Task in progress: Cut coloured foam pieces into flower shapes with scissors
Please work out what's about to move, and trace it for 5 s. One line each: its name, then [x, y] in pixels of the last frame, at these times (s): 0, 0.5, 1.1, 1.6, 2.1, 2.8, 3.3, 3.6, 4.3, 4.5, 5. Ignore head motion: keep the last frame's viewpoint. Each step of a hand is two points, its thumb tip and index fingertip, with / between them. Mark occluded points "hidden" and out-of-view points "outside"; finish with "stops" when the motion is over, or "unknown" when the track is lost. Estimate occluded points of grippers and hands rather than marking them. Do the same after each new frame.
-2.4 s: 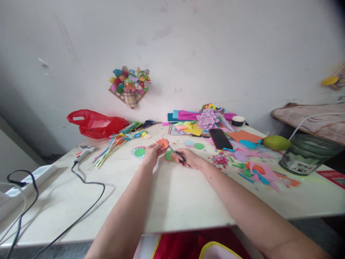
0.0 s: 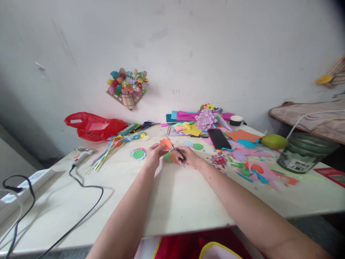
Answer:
orange foam flower piece: [166, 144] [167, 145] [167, 145] [167, 144] [167, 144] [167, 144] [164, 144] [164, 144] [167, 147] [172, 153] [171, 150]
left hand: [166, 145]/[164, 146] [167, 146]/[165, 147] [167, 146]/[166, 147] [166, 146]/[165, 147] [166, 146]/[164, 147] [166, 146]/[165, 147] [164, 145]/[162, 146] [164, 145]/[162, 146] [166, 148]/[164, 150] [170, 153]/[168, 155] [170, 151]/[168, 152]
right hand: [174, 152]/[174, 155] [173, 151]/[174, 154] [172, 152]/[173, 154] [173, 152]/[174, 155] [172, 153]/[174, 155] [172, 153]/[175, 154] [171, 154]/[174, 155] [171, 155]/[173, 155] [175, 151]/[176, 149] stops

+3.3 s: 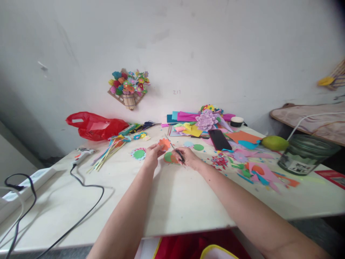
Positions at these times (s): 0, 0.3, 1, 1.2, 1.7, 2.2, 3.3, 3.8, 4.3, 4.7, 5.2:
orange foam flower piece: [165, 145] [165, 145] [167, 148] [172, 153] [171, 151] [165, 145] stops
left hand: [164, 145]/[163, 146] [164, 145]/[163, 146] [167, 149]/[164, 150] [171, 153]/[168, 155] [170, 151]/[169, 153] [165, 145]/[164, 146] stops
right hand: [172, 155]/[174, 156] [171, 155]/[173, 156] [175, 151]/[176, 150] [176, 153]/[177, 147] [174, 155]/[175, 148] [175, 151]/[175, 157] stops

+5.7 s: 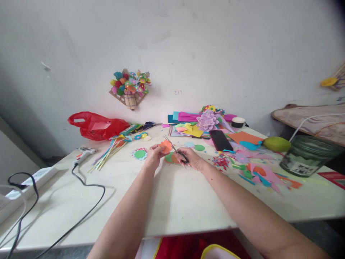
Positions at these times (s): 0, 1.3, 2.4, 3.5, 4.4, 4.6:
right hand: [175, 155]/[175, 157] [173, 154]/[176, 156] [173, 153]/[175, 153] [175, 154]/[176, 149] [174, 157]/[178, 160] [174, 157]/[178, 160]

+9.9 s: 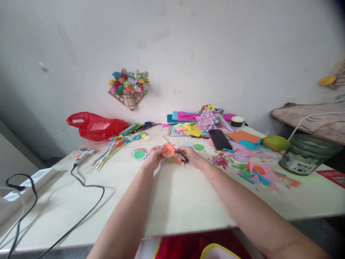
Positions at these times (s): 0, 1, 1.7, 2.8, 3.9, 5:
right hand: [173, 157]/[175, 156] [176, 155]/[176, 148] [176, 154]/[179, 158] [178, 158]/[181, 159] [179, 159]/[179, 160] [177, 159]/[177, 159]

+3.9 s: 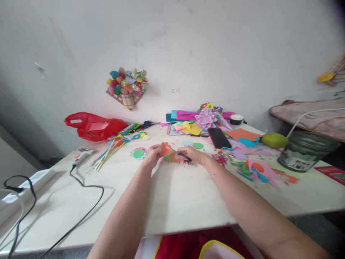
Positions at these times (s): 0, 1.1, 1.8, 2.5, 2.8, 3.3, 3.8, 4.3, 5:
right hand: [178, 158]/[178, 158] [176, 158]/[176, 158] [172, 156]/[177, 158] [172, 157]/[175, 157] [172, 157]/[174, 157] [173, 155]/[178, 157] [175, 153]/[176, 148] [176, 154]/[175, 147] [175, 154]/[178, 158]

